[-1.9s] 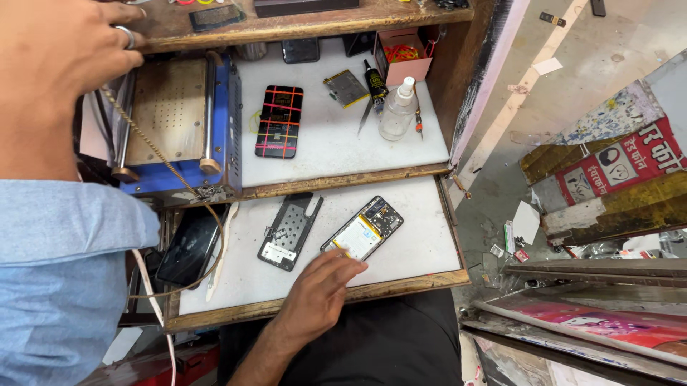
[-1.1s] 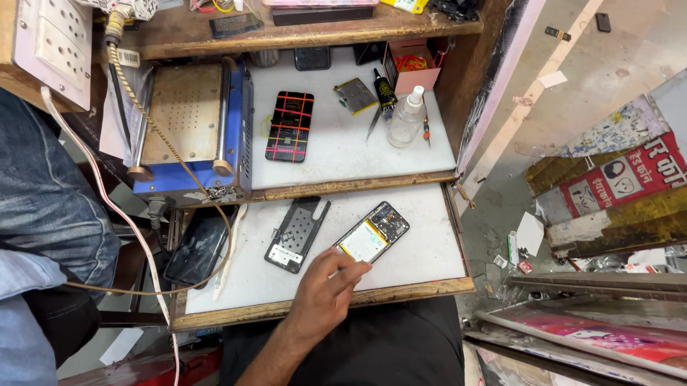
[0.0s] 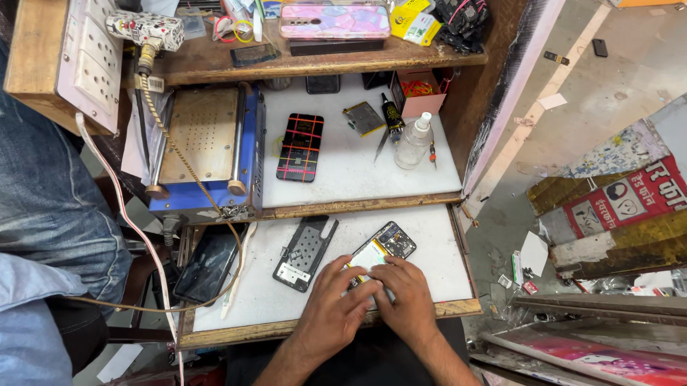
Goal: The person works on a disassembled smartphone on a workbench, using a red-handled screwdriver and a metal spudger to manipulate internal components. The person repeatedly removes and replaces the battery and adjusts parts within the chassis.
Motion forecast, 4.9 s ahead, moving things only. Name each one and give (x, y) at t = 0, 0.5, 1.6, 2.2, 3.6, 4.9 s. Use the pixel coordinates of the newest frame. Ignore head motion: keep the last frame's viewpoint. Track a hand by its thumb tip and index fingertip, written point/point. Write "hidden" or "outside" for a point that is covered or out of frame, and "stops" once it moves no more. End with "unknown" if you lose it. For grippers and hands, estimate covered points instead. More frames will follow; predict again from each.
red-handled screwdriver: hidden hidden (284, 245) (336, 271) (326, 269) (337, 280)
left hand: (362, 304)/(374, 287) (365, 309)/(380, 287) (302, 250)/(272, 229) (351, 277)/(324, 252) (341, 272)/(312, 249) (355, 288)/(329, 264)
right hand: (377, 288)/(375, 274) (377, 290)/(375, 275) (376, 286)/(373, 273) (370, 283)/(370, 271) (369, 283)/(368, 274) (369, 293)/(372, 289)

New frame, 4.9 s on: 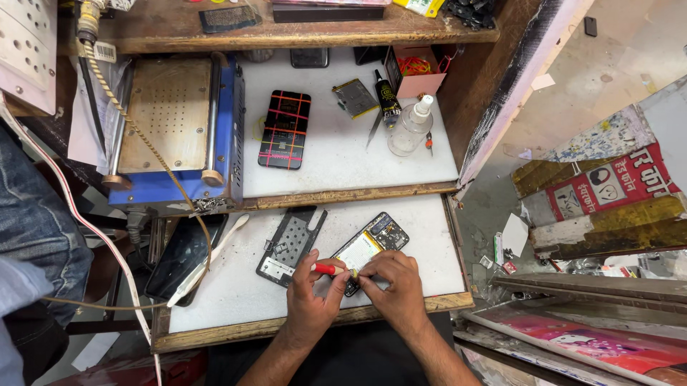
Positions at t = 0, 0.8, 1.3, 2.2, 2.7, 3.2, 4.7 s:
red-handled screwdriver: (327, 269) (311, 270) (313, 271) (319, 268) (320, 267) hidden hidden
left hand: (346, 276)/(319, 253) (325, 269)/(301, 252) (325, 271)/(302, 251) (333, 273)/(313, 254) (334, 272)/(318, 253) (350, 268)/(363, 247) (358, 270)/(369, 252)
right hand: (361, 280)/(364, 276) (418, 297)/(401, 308) outside (459, 294)/(423, 300) (386, 256)/(377, 266) (370, 265)/(371, 263) (372, 278)/(358, 267)

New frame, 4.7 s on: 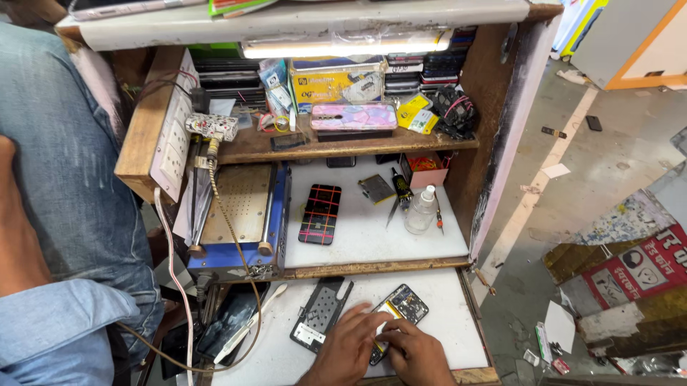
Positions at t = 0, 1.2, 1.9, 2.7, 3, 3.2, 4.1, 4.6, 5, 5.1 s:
opened smartphone with exposed battery: (393, 315) (390, 317) (385, 319) (389, 319) (388, 320) (388, 321) (377, 339) (385, 318) (383, 322) (384, 324)
red-handled screwdriver: hidden (379, 343) (458, 234) (453, 242) stops
left hand: (377, 332)/(386, 314) (380, 349)/(375, 319) (321, 347)/(315, 323) (325, 344)/(313, 298) (307, 325)/(302, 298) (302, 318)/(304, 303) (326, 342)/(327, 336) (327, 339)/(327, 334) (352, 326)/(349, 318) (358, 325)/(355, 317)
right hand: (394, 348)/(380, 336) (388, 349)/(388, 322) (457, 251)/(458, 241) (421, 327)/(418, 314) (415, 331)/(411, 318) (409, 340)/(404, 323) (388, 360)/(366, 327) (382, 325)/(390, 317) (384, 328)/(384, 318) (385, 330)/(383, 319)

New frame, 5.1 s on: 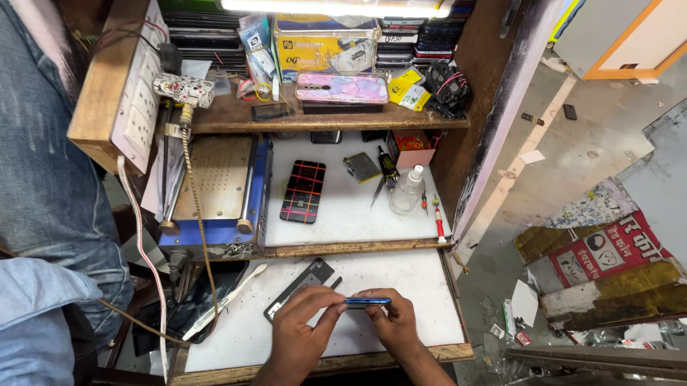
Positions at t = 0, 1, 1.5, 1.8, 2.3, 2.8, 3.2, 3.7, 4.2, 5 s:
opened smartphone with exposed battery: (367, 301) (370, 302) (370, 301) (372, 300) (370, 300) (373, 300) (375, 302) (372, 304) (370, 300) (373, 284)
left hand: (342, 304)/(339, 296) (354, 307)/(352, 300) (323, 314)/(323, 307) (296, 302)/(293, 291) (306, 301)/(305, 294) (347, 305)/(352, 296) (352, 306)/(360, 297) (355, 308)/(361, 298) (347, 315)/(359, 302) (359, 330)/(364, 322)
right hand: (367, 307)/(366, 296) (364, 309)/(361, 296) (371, 307)/(369, 294) (372, 307)/(371, 295) (372, 306)/(370, 296) (369, 307)/(365, 294) (368, 307)/(364, 294) (366, 308)/(366, 298) (367, 305)/(366, 294) (397, 275)/(383, 264)

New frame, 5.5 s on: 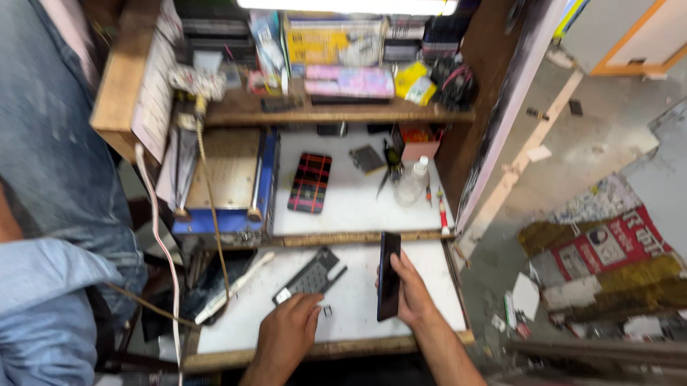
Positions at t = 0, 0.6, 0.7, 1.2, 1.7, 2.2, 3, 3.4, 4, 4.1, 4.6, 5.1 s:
opened smartphone with exposed battery: (389, 276) (381, 282) (379, 282) (376, 278) (379, 273) (381, 276) (363, 294) stops
black phone back cover with white label: (310, 279) (310, 279) (310, 279) (310, 279) (310, 279) (310, 279) (309, 275) (305, 283) (316, 243) (331, 216) (342, 197) (342, 197)
red-handled screwdriver: (442, 213) (442, 213) (442, 213) (442, 213) (442, 213) (442, 213) (442, 213) (442, 213) (442, 213) (442, 213) (442, 213) (459, 237)
small SIM card tray: (327, 312) (347, 286) (350, 281) hidden hidden hidden hidden hidden hidden hidden hidden hidden
left hand: (318, 309)/(318, 298) (341, 300)/(339, 285) (348, 283)/(345, 270) (361, 258)/(357, 254) (367, 263)/(364, 253) (363, 296)/(357, 278) (307, 304)/(299, 284) (291, 304)/(289, 281) (296, 262)/(299, 247) (318, 240)/(320, 224) (306, 304)/(305, 289) (299, 318)/(304, 311)
right hand: (393, 256)/(384, 248) (383, 261)/(374, 250) (382, 263)/(374, 252) (380, 266)/(375, 252) (381, 265)/(376, 252) (393, 263)/(389, 250) (402, 258)/(400, 248) (395, 260)/(393, 250) (392, 262)/(388, 254) (393, 262)/(389, 254) (415, 250)/(425, 233) (465, 243)/(470, 241)

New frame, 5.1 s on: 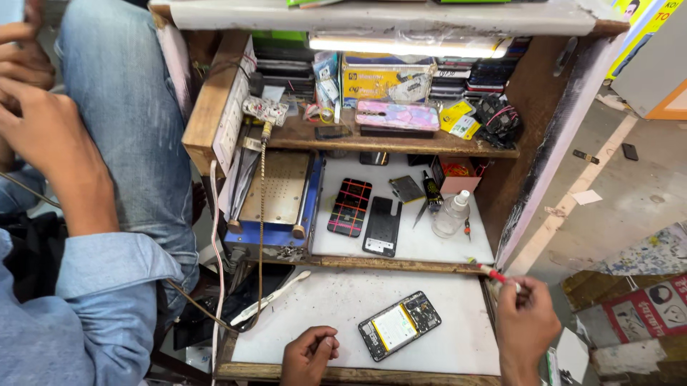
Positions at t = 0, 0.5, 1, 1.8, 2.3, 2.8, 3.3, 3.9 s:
red-handled screwdriver: (497, 277) (347, 353) (313, 279) (322, 283) (326, 297) (333, 303) (338, 306) (329, 303)
left hand: (330, 342)/(335, 336) (342, 360)/(344, 339) (323, 287)/(303, 259) (334, 292)/(310, 268) (339, 305)/(315, 281) (346, 312)/(321, 288) (349, 311)/(328, 289) (341, 310)/(316, 287)
right hand: (503, 284)/(509, 281) (355, 361)/(353, 348) (410, 324)/(407, 312) (426, 319)/(424, 307) (361, 318)/(362, 304) (363, 319)/(367, 314) (361, 317)/(366, 312) (370, 323)/(374, 295)

